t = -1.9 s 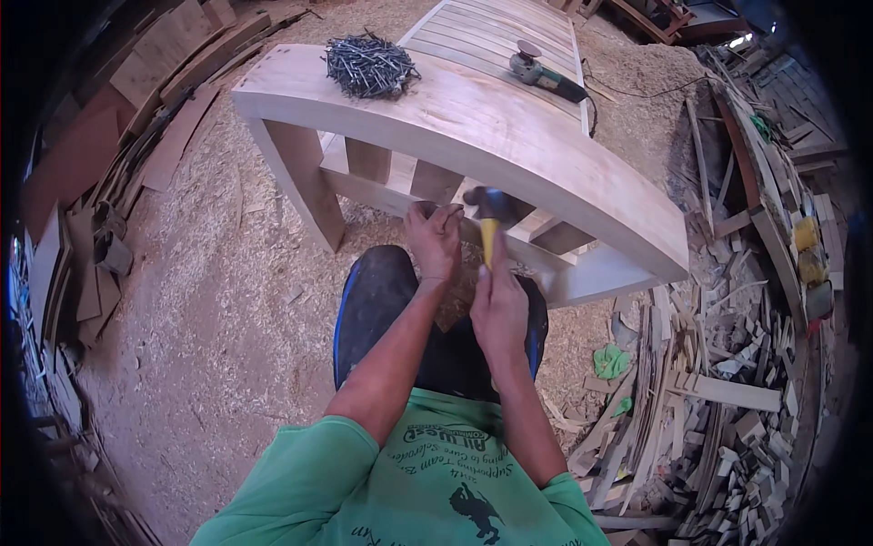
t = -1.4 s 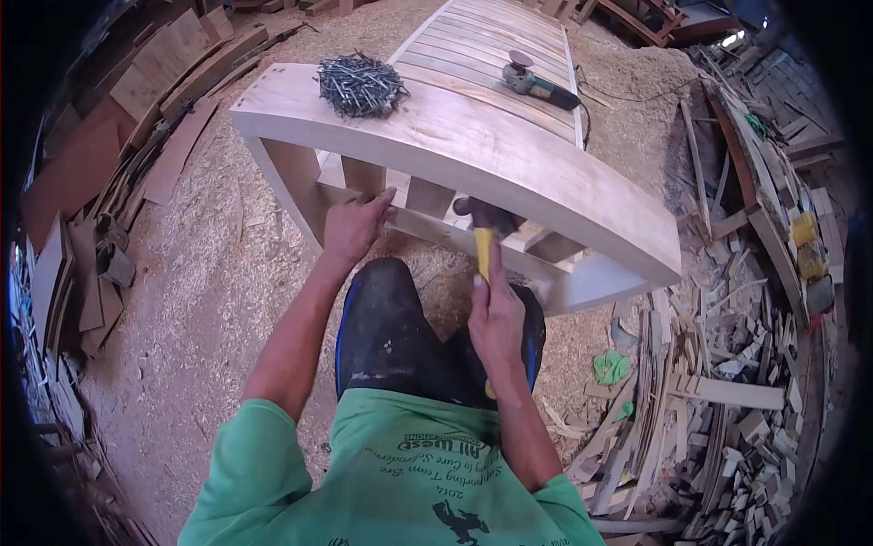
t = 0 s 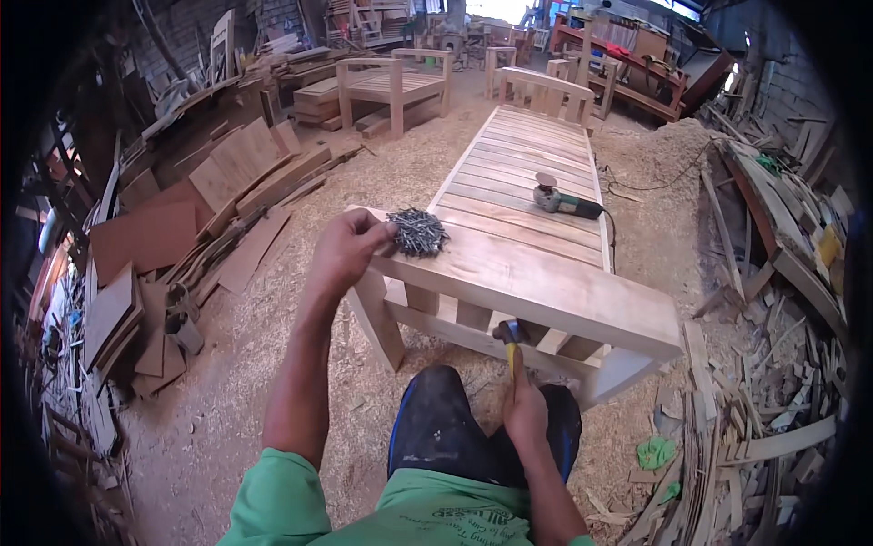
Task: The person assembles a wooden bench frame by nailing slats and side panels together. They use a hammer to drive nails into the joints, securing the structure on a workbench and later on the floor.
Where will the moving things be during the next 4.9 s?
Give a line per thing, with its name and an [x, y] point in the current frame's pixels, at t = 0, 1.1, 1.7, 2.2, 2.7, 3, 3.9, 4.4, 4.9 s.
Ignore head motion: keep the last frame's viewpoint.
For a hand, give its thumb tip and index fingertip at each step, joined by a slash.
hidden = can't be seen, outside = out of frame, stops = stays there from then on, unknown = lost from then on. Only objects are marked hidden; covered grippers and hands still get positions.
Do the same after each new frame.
claw hammer with yellow handle: [513, 358] [512, 346] [502, 367] [461, 336] [472, 347] [467, 364] [435, 357] [462, 343] [464, 328]
small steel nail: [393, 233] [342, 212] [444, 319] [440, 321] hidden hidden hidden hidden hidden
left hand: [393, 229]/[382, 244] [333, 217]/[331, 212] [444, 323]/[444, 318] [447, 324]/[446, 319] [408, 325]/[409, 312] [402, 319]/[401, 310] [385, 306]/[381, 306] [393, 310]/[387, 303] [398, 306]/[394, 302]
right hand: [513, 385]/[525, 353] [510, 375]/[523, 340] [498, 390]/[511, 357] [466, 361]/[472, 326] [470, 372]/[478, 337] [469, 379]/[474, 350] [445, 375]/[445, 348] [466, 372]/[470, 341] [464, 360]/[473, 317]

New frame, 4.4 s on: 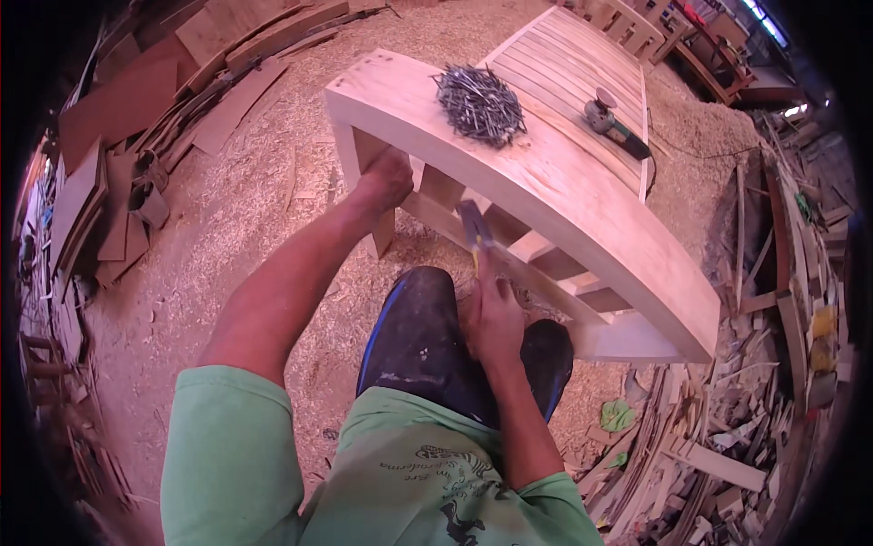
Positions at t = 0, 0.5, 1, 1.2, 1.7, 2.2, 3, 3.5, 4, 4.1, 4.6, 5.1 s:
claw hammer with yellow handle: [480, 255] [494, 243] [496, 234] [490, 234] [492, 240] [496, 243] [480, 241] [473, 236] [473, 238] [470, 236] [477, 241] [474, 264]
small steel nail: hidden hidden hidden hidden hidden hidden hidden hidden hidden [428, 70] [372, 46] [403, 183]
left hand: [394, 188]/[388, 179] [402, 185]/[398, 179] [403, 185]/[398, 179] [401, 184]/[397, 177] [402, 187]/[397, 181] [400, 185]/[395, 177] [404, 207]/[399, 203] [412, 89]/[426, 64] [410, 72]/[435, 53] [403, 72]/[421, 60] [365, 60]/[362, 55] [409, 187]/[408, 182]
right hand: [477, 292]/[491, 256] [483, 283]/[511, 233] [474, 274]/[504, 225] [473, 276]/[506, 230] [471, 275]/[501, 232] [475, 277]/[500, 235] [478, 276]/[492, 234] [467, 276]/[481, 233] [468, 276]/[481, 233] [464, 276]/[477, 233] [472, 281]/[490, 238] [467, 299]/[487, 254]

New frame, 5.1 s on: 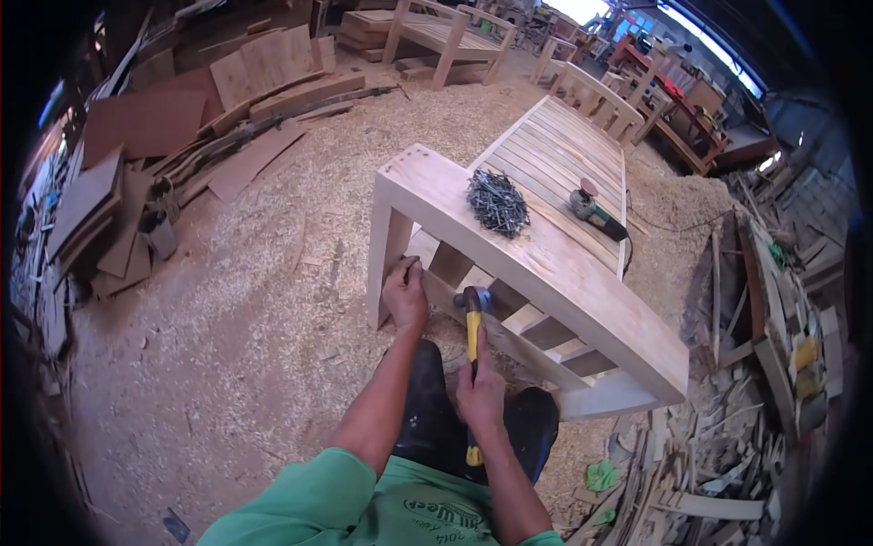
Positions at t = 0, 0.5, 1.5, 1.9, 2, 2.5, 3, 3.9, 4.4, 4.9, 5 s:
claw hammer with yellow handle: [473, 334] [445, 285] [445, 289] [443, 277] [446, 281] [438, 324] [447, 320] [448, 278] [434, 282] [434, 282] [444, 276]
left hand: [418, 264]/[416, 260] [417, 263]/[417, 257] [398, 283]/[362, 264] [407, 263]/[372, 251] [407, 263]/[374, 252] [407, 265]/[373, 253] stops
right hand: [465, 365]/[485, 326] [442, 321]/[454, 282] [447, 322]/[457, 280] [440, 312]/[452, 273] [443, 316]/[455, 278] [446, 347]/[442, 316] [457, 347]/[451, 318] [442, 313]/[452, 278] [441, 313]/[443, 280] [441, 311]/[447, 277] [442, 308]/[449, 274]

